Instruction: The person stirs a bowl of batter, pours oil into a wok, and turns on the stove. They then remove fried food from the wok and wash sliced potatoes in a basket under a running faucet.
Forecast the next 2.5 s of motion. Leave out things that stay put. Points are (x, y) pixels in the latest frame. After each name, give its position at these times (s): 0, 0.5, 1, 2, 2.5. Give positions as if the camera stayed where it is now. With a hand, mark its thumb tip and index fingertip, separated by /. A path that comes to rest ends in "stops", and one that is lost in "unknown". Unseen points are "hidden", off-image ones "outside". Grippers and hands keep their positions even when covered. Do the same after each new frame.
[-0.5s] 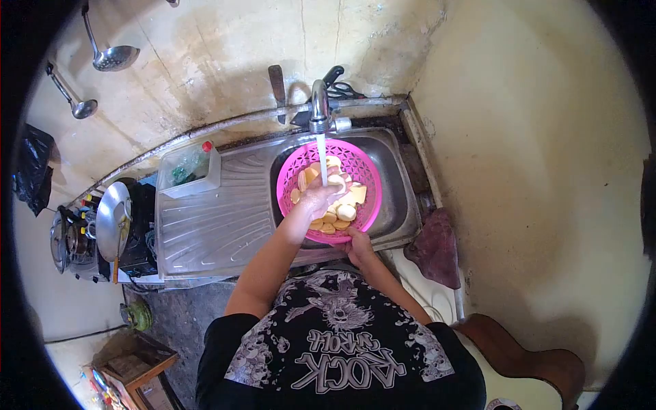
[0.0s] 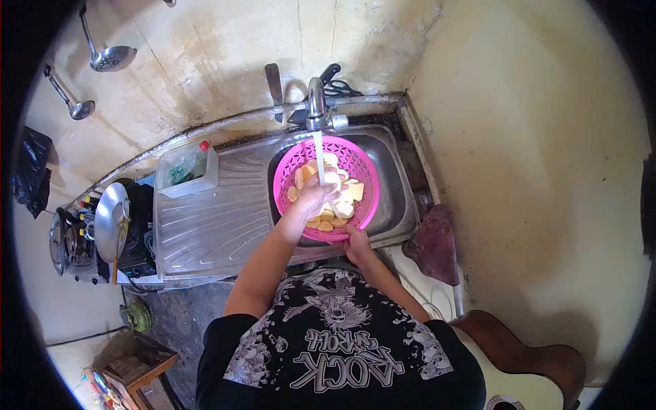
left hand: (336, 181)/(336, 171) (341, 213)/(350, 197) (338, 211)/(346, 203) (330, 204)/(344, 187) (307, 211)/(315, 208)
right hand: (343, 225)/(335, 221) (340, 225)/(332, 221) (341, 228)/(333, 223) (356, 219)/(349, 217) (375, 191)/(373, 181)

